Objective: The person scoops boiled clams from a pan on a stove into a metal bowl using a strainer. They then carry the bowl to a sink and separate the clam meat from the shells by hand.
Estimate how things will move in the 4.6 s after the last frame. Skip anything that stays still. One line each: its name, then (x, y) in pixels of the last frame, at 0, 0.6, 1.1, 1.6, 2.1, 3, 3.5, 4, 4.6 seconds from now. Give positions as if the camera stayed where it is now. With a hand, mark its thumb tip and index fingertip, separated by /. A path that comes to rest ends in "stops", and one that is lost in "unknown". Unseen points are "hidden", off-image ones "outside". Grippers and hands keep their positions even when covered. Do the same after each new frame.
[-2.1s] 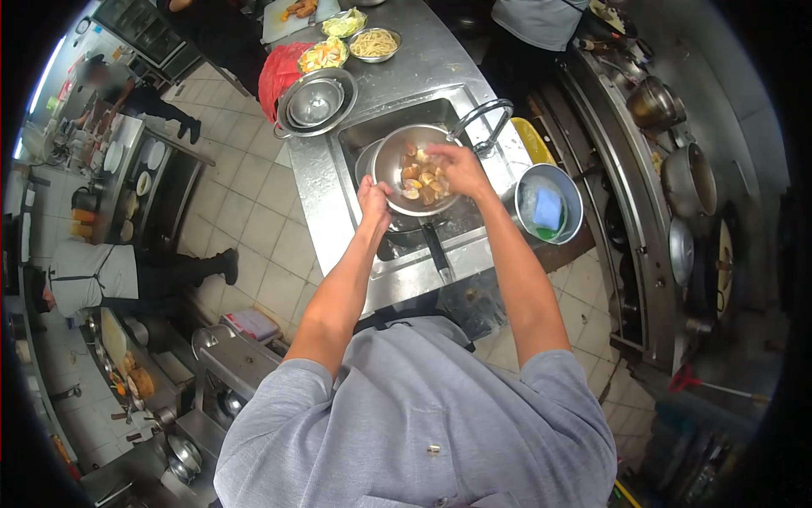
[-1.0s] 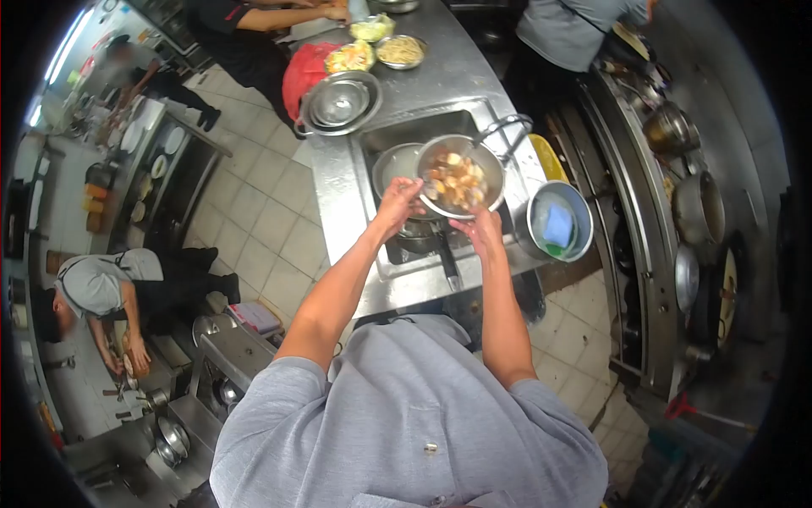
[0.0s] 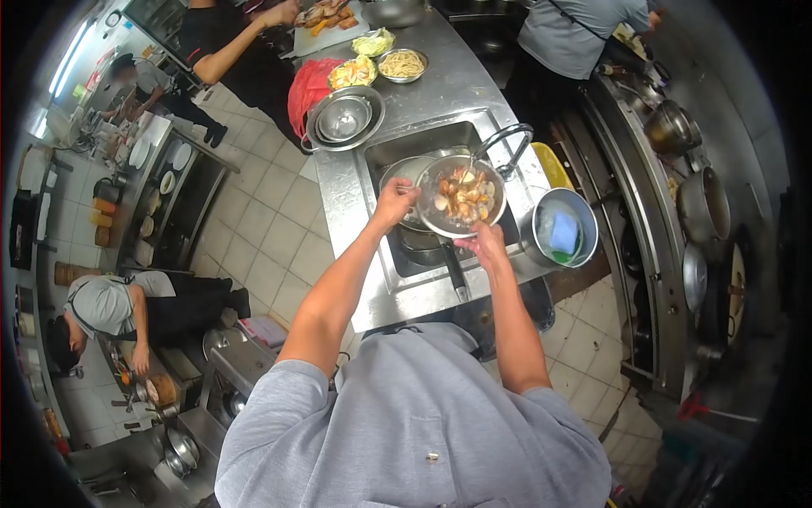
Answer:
metal bowl of clams: (461, 196) (448, 197) (423, 193) (417, 180) (438, 198) (440, 200) (441, 197) (372, 257) (361, 266)
left hand: (417, 192)/(409, 186) (414, 203)/(415, 191) (412, 177)/(403, 177) (417, 175)/(412, 167) (407, 215)/(401, 200) (409, 215)/(404, 199) (411, 217)/(404, 195) (348, 283)/(338, 265) (319, 282)/(305, 282)
right hand: (474, 223)/(466, 220) (443, 215)/(461, 175) (405, 195)/(421, 166) (376, 198)/(398, 175) (464, 180)/(461, 173) (494, 197)/(491, 194) (495, 192)/(495, 188) (490, 172)/(484, 168) (353, 253)/(345, 245)

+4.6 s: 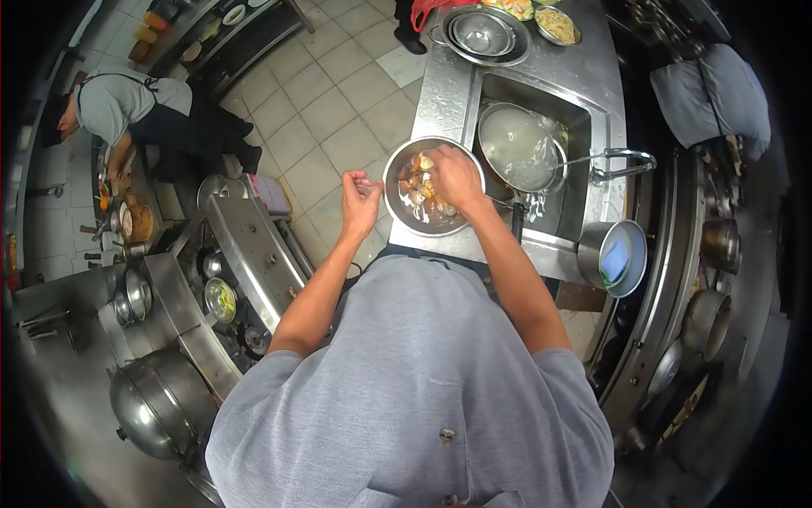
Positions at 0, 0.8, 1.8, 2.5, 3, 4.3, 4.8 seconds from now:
small clam: hidden hidden (429, 162) (410, 166) (439, 166) (435, 162) hidden
left hand: (380, 181)/(363, 175) (390, 183)/(377, 170) (421, 165)/(416, 169) (402, 169)/(404, 161) (435, 178)/(440, 160) (425, 167)/(428, 163) (404, 168)/(407, 156)
right hand: (436, 170)/(430, 157) (415, 173)/(417, 162) (439, 180)/(436, 168) (417, 172)/(413, 161) (443, 172)/(438, 157) (439, 172)/(440, 171) (424, 204)/(419, 197)

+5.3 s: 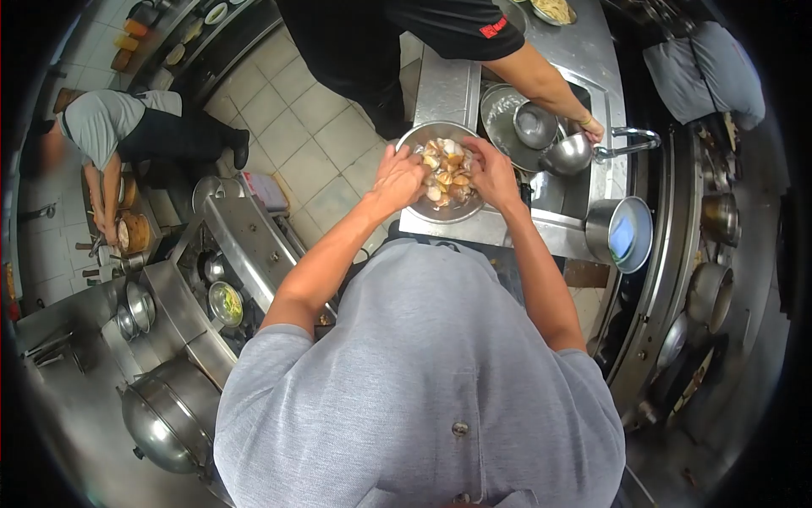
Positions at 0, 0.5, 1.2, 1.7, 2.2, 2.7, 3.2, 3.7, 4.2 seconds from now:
left hand: (423, 186)/(427, 173) (433, 188)/(427, 177) (444, 178)/(435, 170) (445, 170)/(435, 167) (425, 163)/(427, 160) (435, 190)/(444, 173) (450, 192)/(454, 175) (421, 189)/(427, 180) (411, 175)/(408, 159)
right hand: (475, 165)/(469, 144) (447, 188)/(447, 172) (441, 185)/(445, 162) (444, 178)/(445, 158) (467, 165)/(462, 156) (460, 188)/(452, 177) (487, 169)/(486, 167) (497, 170)/(496, 168) (435, 182)/(447, 157)

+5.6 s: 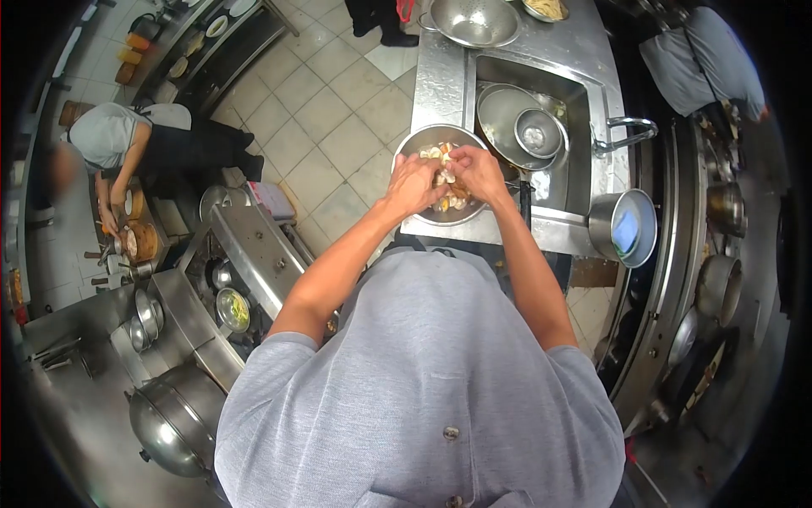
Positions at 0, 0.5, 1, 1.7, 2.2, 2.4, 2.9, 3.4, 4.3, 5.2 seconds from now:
pale clam: hidden (428, 171) (441, 174) (458, 171) (490, 172) (495, 171) (492, 168) (496, 163) (493, 167) (490, 169)
left hand: (438, 188)/(441, 174) (427, 182)/(430, 155) (438, 184)/(440, 161) (456, 184)/(458, 166) (487, 184)/(491, 168) (490, 184)/(495, 167) (492, 181)/(492, 162) (493, 170)/(493, 158) (490, 173)/(487, 163) (497, 175)/(487, 169)
right hand: (450, 166)/(454, 156) (449, 174)/(449, 161) (446, 176)/(444, 171) (460, 180)/(463, 169) (491, 176)/(493, 168) (493, 176)/(495, 168) (492, 173)/(493, 163) (497, 171)/(498, 159) (492, 179)/(497, 162) (487, 188)/(500, 167)

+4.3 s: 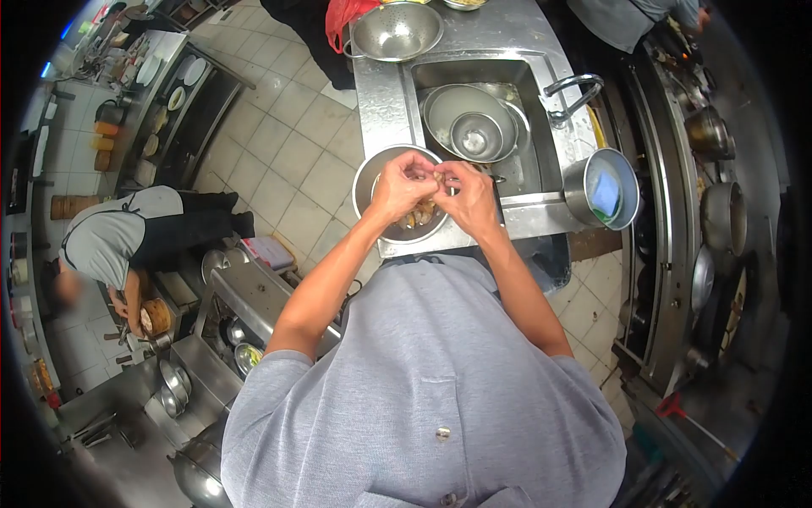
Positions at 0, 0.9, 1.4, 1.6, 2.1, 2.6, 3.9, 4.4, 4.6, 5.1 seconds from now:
pale clam: (438, 175) (437, 177) (478, 168) (492, 166) (522, 160) (585, 134) hidden hidden hidden hidden
left hand: (437, 182)/(432, 173) (445, 181)/(435, 178) (496, 167)/(482, 164) (513, 158)/(495, 157) (514, 152)/(513, 151) (510, 133)/(508, 127) (398, 203)/(403, 193) (381, 184)/(381, 178) (380, 184)/(379, 176) (371, 196)/(374, 177)
right hand: (438, 188)/(439, 169) (439, 196)/(445, 173) (486, 178)/(491, 159) (499, 174)/(510, 158) (525, 163)/(526, 152) (590, 135)/(590, 132) (444, 195)/(449, 186) (447, 188)/(451, 181) (427, 198)/(423, 191) (416, 183)/(419, 184)

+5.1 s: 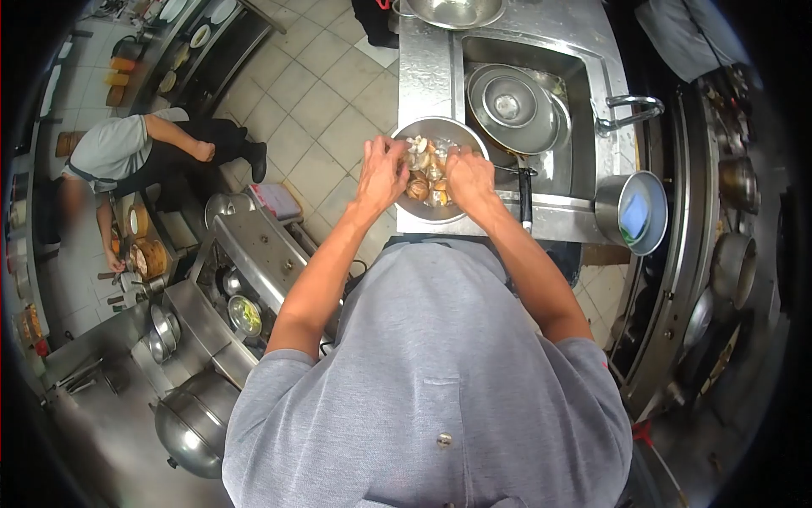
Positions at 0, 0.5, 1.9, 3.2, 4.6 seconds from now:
brown clam: hidden hidden (452, 154) (582, 161) (627, 152)
left hand: (402, 166)/(409, 147) (404, 164)/(409, 148) (446, 166)/(447, 154) (580, 169)/(580, 161) (545, 130)/(544, 121)
right hand: (452, 161)/(454, 162) (436, 163)/(435, 156) (455, 165)/(450, 146) (582, 162)/(580, 156) (629, 161)/(627, 147)

